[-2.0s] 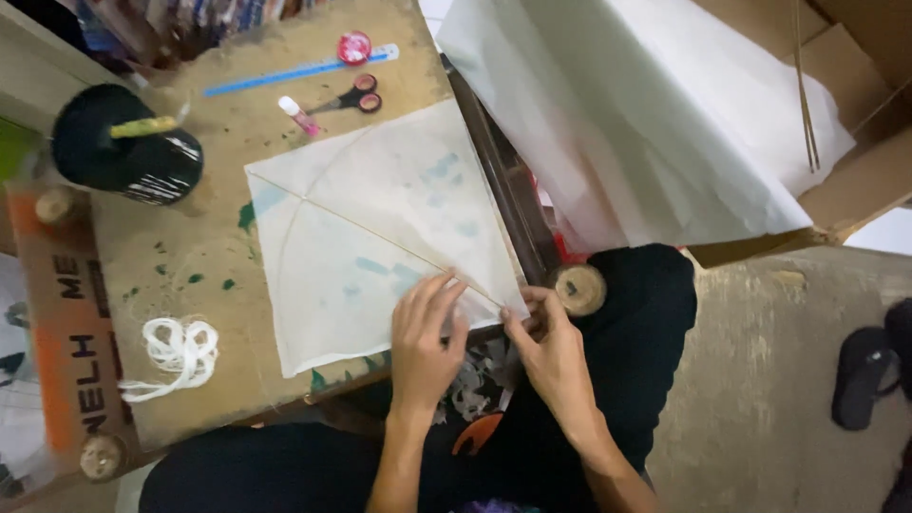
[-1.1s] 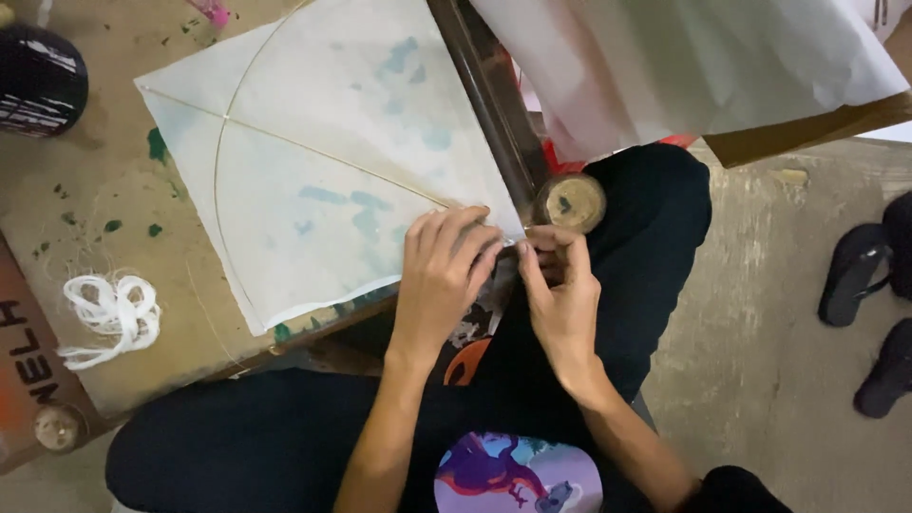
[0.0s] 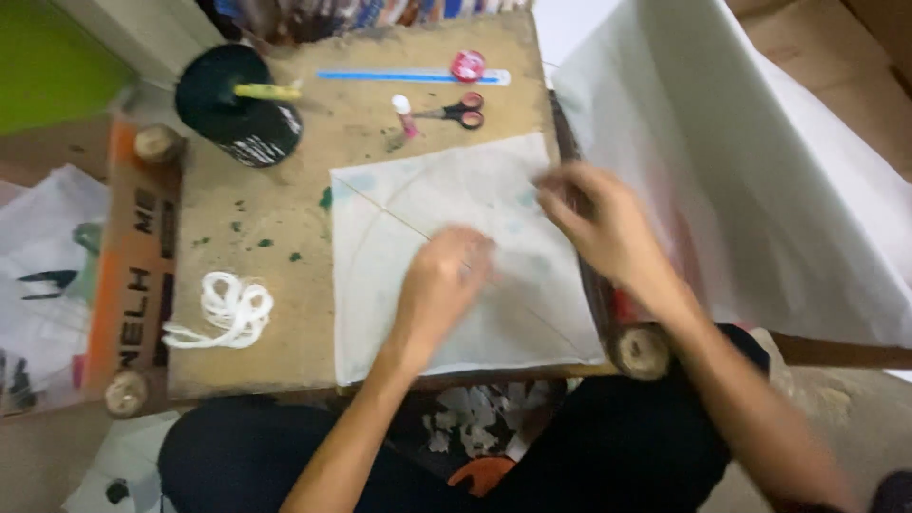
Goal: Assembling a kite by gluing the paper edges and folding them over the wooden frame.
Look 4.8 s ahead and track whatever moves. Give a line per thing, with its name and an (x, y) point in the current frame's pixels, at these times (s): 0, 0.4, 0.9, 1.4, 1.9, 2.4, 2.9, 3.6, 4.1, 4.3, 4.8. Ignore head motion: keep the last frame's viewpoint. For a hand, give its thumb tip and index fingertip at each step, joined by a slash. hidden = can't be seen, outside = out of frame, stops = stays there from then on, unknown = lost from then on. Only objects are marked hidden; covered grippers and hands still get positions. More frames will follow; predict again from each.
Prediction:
white paper kite with wooden frame: (456, 264) (456, 264) (466, 246) (475, 239) (467, 242) (458, 243) (459, 243) (458, 247) stops
pink glue stick: (406, 117) (431, 124) (580, 118) (566, 119) (544, 106) (549, 103) (543, 117) (553, 114) (545, 122) (557, 104) (544, 124)
left hand: (483, 260)/(480, 245) (424, 112)/(422, 115) (530, 159)/(524, 135) (527, 158)/(519, 135) (519, 165)/(520, 148) (525, 168)/(523, 149) (543, 177)/(522, 147) (548, 201)/(529, 153) (553, 207)/(528, 153) (550, 208)/(536, 164) (552, 224)/(528, 162)
right hand: (537, 203)/(538, 182) (433, 135)/(434, 118) (567, 123)/(574, 117) (549, 131)/(556, 113) (535, 126)/(543, 119) (541, 123)/(548, 119) (536, 138)/(543, 128) (545, 143)/(555, 125) (543, 149)/(547, 135) (552, 127)/(558, 114) (544, 149)/(551, 132)

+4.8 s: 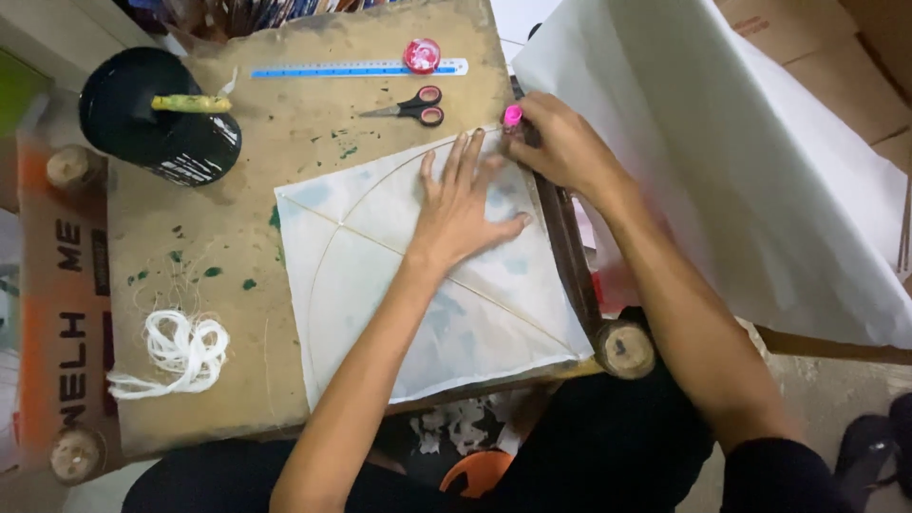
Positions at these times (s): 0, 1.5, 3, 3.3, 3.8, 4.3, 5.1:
white paper kite with wooden frame: (423, 269) (420, 262) (417, 262) (414, 260) stops
pink glue stick: (512, 121) (536, 194) (539, 213) (545, 230) (553, 244) (560, 262) (577, 301)
left hand: (525, 224)/(496, 159) (527, 234)/(501, 144) (544, 269)/(516, 197) (548, 284)/(514, 194) (553, 288)/(505, 186) (552, 302)/(525, 217) (561, 323)/(521, 216)
right hand: (513, 147)/(519, 128) (533, 220)/(539, 204) (535, 238)/(541, 221) (541, 255)/(548, 236) (549, 266)/(554, 247) (557, 285)/(556, 264) (574, 323)/(571, 301)

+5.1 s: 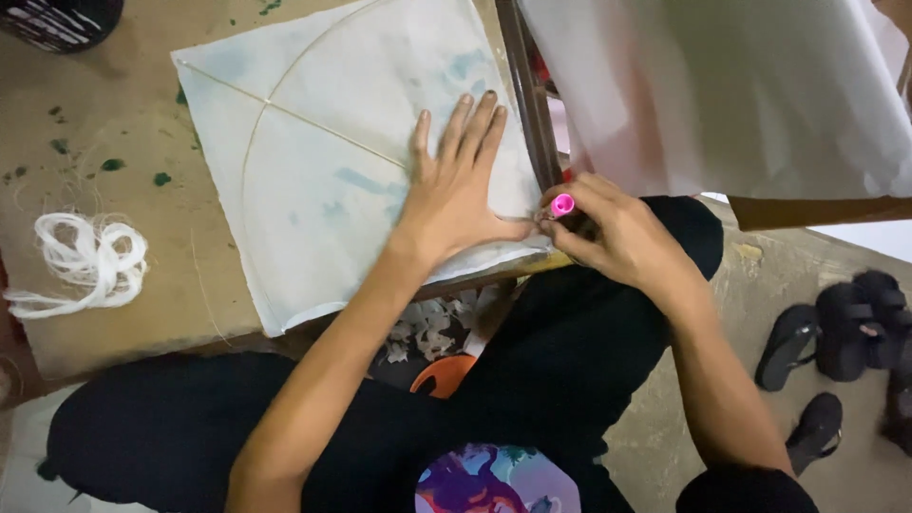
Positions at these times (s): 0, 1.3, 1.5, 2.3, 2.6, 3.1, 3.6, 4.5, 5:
pink glue stick: (559, 208) (564, 218) (562, 198) (563, 184) (570, 191) (598, 190) (593, 198) (547, 217) (525, 158)
left hand: (537, 233)/(496, 107) (533, 249)/(496, 111) (535, 249)/(493, 110) (533, 251)/(496, 114) (528, 250)/(502, 114) (544, 246)/(538, 229) (546, 242)/(539, 231) (538, 273)/(523, 258) (541, 274)/(542, 237)
right hand: (554, 233)/(553, 208) (558, 244)/(555, 215) (553, 225)/(554, 196) (560, 202)/(562, 186) (567, 205)/(564, 191) (584, 205)/(591, 177) (579, 212)/(585, 185) (545, 236)/(540, 215) (521, 177)/(527, 164)

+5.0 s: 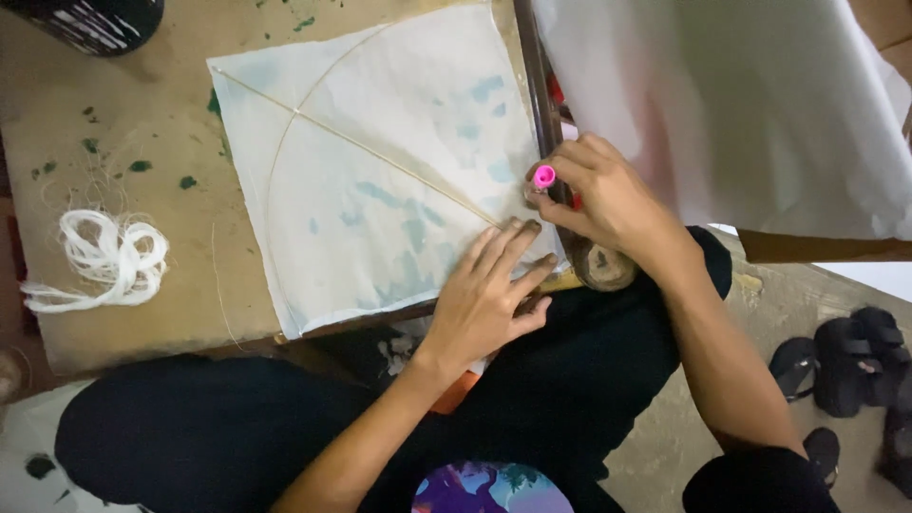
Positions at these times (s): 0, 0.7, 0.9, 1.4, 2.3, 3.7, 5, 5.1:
white paper kite with wooden frame: (388, 168) (387, 170) (389, 175) (386, 183) (398, 179) (396, 190) (415, 168) (413, 169)
pink glue stick: (542, 180) (518, 102) (513, 81) (490, 8) outside outside stops
left hand: (553, 293)/(556, 257) (551, 295)/(556, 257) (553, 297)/(555, 263) (551, 305)/(557, 263) (449, 50)/(453, 32) (459, 15)/(461, 8) outside outside
right hand: (537, 198)/(543, 185) (515, 130)/(528, 115) (510, 108)/(526, 95) (488, 36)/(503, 23) outside (480, 23)/(487, 16) (549, 189)/(537, 192) (550, 195)/(535, 192)

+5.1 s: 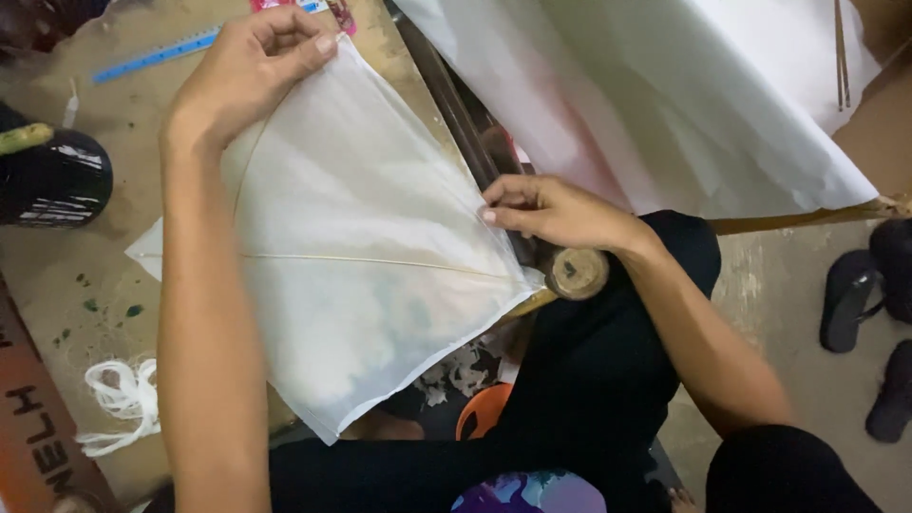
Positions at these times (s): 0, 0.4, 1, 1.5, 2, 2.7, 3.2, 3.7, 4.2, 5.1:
white paper kite with wooden frame: (342, 249) (336, 262) (342, 279) (342, 277) (342, 277) (337, 279) (344, 282) (349, 271) stops
left hand: (331, 48)/(331, 49) (319, 69)/(323, 69) (481, 224)/(477, 207) (486, 232)/(482, 224) (484, 232)/(479, 225) (481, 243)/(475, 237) (484, 244)/(484, 236) (492, 250)/(493, 243) (519, 262)/(514, 256) (508, 292)/(508, 287)
right hand: (491, 221)/(481, 219) (494, 240)/(486, 236) (518, 256)/(531, 255) (523, 264)/(530, 268) (531, 254)/(541, 270) (502, 250)/(508, 248) (520, 279)/(521, 260) (525, 289)/(533, 274) (533, 287)/(531, 279) (524, 303)/(523, 303)

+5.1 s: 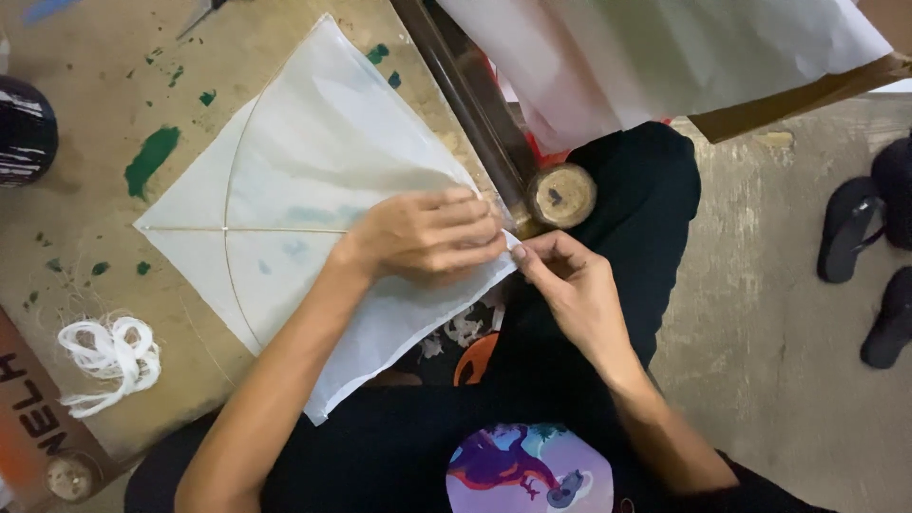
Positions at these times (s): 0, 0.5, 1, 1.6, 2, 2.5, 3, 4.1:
white paper kite with wooden frame: (328, 228) (327, 228) (327, 233) (328, 237) (330, 241) (347, 244) (344, 242) (362, 250)
left hand: (498, 244)/(497, 239) (506, 231)/(503, 215) (467, 196)/(478, 182) (472, 198)/(472, 188) (453, 215)/(455, 204) (488, 203)/(490, 175) (482, 205)/(487, 186) (450, 149)/(458, 144)
right hand: (517, 255)/(516, 255) (522, 262)/(517, 248) (513, 227)/(500, 219) (501, 237)/(499, 225) (506, 235)/(503, 229) (515, 233)/(512, 214) (498, 229)/(500, 215) (497, 204)/(492, 193)

